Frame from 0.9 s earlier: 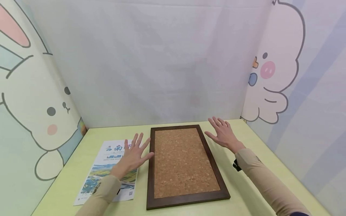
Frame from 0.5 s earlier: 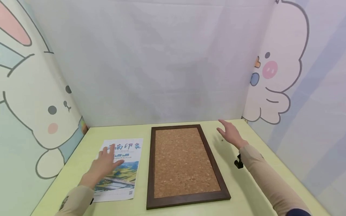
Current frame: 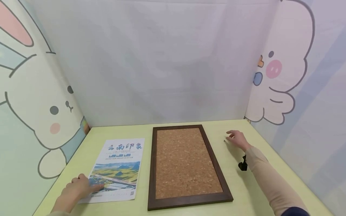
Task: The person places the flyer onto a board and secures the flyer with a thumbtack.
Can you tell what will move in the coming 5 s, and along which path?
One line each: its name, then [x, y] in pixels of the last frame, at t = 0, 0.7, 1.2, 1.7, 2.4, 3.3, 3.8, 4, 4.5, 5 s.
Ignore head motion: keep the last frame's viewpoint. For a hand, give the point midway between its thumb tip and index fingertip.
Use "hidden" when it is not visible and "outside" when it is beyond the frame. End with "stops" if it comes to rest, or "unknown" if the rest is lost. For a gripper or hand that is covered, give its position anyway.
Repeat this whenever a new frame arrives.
printed landscape flyer: [117, 167] [117, 169] [119, 169] [119, 161] [120, 150] [142, 146] [155, 147] [159, 146] [167, 147] [174, 150]

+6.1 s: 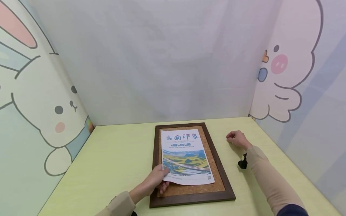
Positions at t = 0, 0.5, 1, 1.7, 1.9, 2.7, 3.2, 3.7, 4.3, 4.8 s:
small dark thumbtack: hidden [223, 135] [202, 126] [186, 128] [184, 128] [182, 130] [182, 130] [182, 131] hidden hidden
right hand: [229, 140] [225, 136] [203, 128] [187, 129] [185, 129] [182, 131] stops

